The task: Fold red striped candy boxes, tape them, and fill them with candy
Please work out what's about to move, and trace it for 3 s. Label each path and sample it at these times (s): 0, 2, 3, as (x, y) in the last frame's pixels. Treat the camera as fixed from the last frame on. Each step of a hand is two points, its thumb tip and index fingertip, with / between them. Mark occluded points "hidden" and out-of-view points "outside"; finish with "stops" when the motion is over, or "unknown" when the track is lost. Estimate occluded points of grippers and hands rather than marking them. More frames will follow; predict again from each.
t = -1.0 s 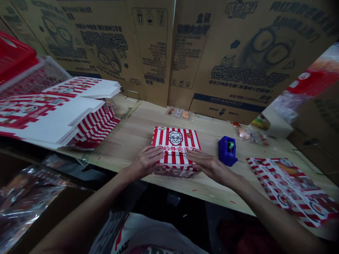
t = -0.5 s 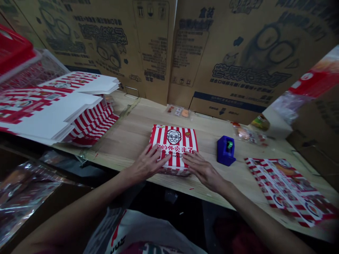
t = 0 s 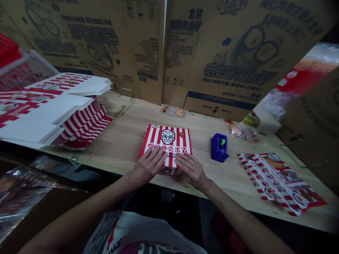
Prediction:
right hand: (182, 168)/(174, 160) (221, 154)/(219, 157) (170, 157)/(171, 159)

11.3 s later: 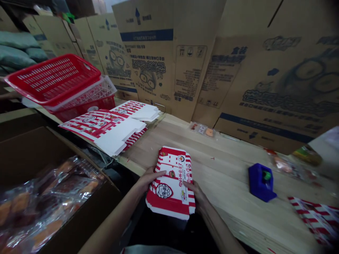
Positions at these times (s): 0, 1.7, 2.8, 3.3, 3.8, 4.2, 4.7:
stack of small flat red striped boxes: (172, 182) (175, 196) (181, 203) (226, 186) (210, 199) (203, 158) (207, 164)
left hand: (167, 171)/(165, 167) (168, 187)/(164, 166) (169, 199)/(169, 176) (173, 189)/(181, 165) (161, 168)/(155, 150) (180, 157)/(174, 151) (182, 162)/(178, 154)
right hand: (183, 182)/(179, 177) (170, 146)/(169, 150) (222, 193)/(224, 196) (217, 169)/(198, 179) (199, 177)/(191, 166) (196, 166)/(201, 149) (198, 169)/(198, 158)

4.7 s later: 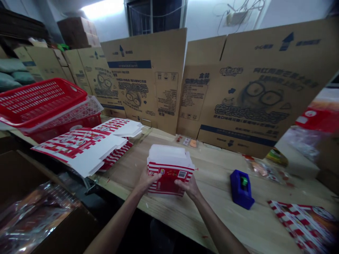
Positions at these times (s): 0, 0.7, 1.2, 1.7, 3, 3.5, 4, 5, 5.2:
stack of small flat red striped boxes: (170, 173) (171, 167) (169, 166) (137, 168) (122, 173) stops
small red striped candy box: hidden hidden hidden hidden (135, 161) (142, 158) (149, 196) (155, 239) (157, 253)
left hand: (161, 175)/(160, 167) (160, 173)/(158, 168) (160, 167)/(157, 163) unknown
right hand: (175, 180)/(177, 169) (174, 178)/(179, 170) (171, 174)/(176, 166) (143, 172)/(144, 170) (137, 149)/(139, 149) (152, 166)/(156, 153) (160, 187)/(159, 182) (167, 218)/(165, 208) (169, 226)/(165, 219)

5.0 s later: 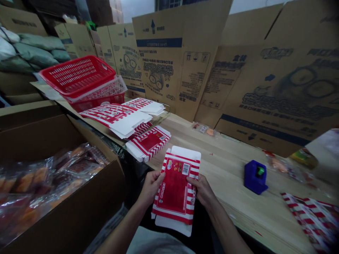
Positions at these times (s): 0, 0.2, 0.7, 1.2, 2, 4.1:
small red striped candy box: (176, 189) (178, 198) (178, 205) (176, 203) (177, 209) (180, 205)
left hand: (167, 172)/(169, 178) (169, 170)/(172, 173) (172, 175)/(169, 164) (170, 169)/(167, 166) (173, 177)/(171, 176) (175, 177)/(174, 177)
right hand: (187, 178)/(184, 173) (188, 183)/(184, 180) (193, 177)/(194, 172) (191, 175)/(190, 171) (189, 181)/(189, 183) (266, 185)/(265, 190)

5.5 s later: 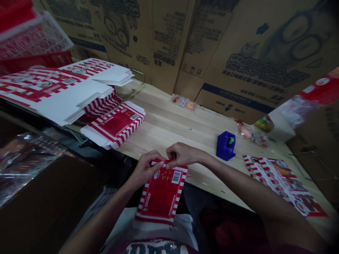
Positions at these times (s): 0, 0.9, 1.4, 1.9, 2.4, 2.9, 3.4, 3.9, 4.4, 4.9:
small red striped candy box: (162, 193) (157, 159) (158, 154) (150, 156) (150, 153) (152, 154) (151, 156) (152, 151) (161, 182) (159, 192)
clear candy packet: (184, 102) (184, 102) (185, 100) (192, 115) (196, 153) (186, 152) (187, 154) hidden hidden hidden
left hand: (165, 162)/(166, 164) (140, 153)/(130, 144) (156, 156)/(165, 148) (151, 168)/(156, 145) (154, 163)/(154, 141) (157, 165)/(159, 142) (156, 174)/(159, 145) (163, 161)/(153, 137) (157, 167)/(155, 151) (153, 165)/(150, 168)
right hand: (167, 169)/(172, 162) (173, 154)/(169, 152) (185, 98)/(184, 99) (201, 112)/(206, 112) (198, 135)/(193, 130) (175, 148)/(169, 145) (204, 145)/(205, 143) (175, 156)/(183, 153) (178, 164)/(182, 156) (174, 169)/(174, 172)

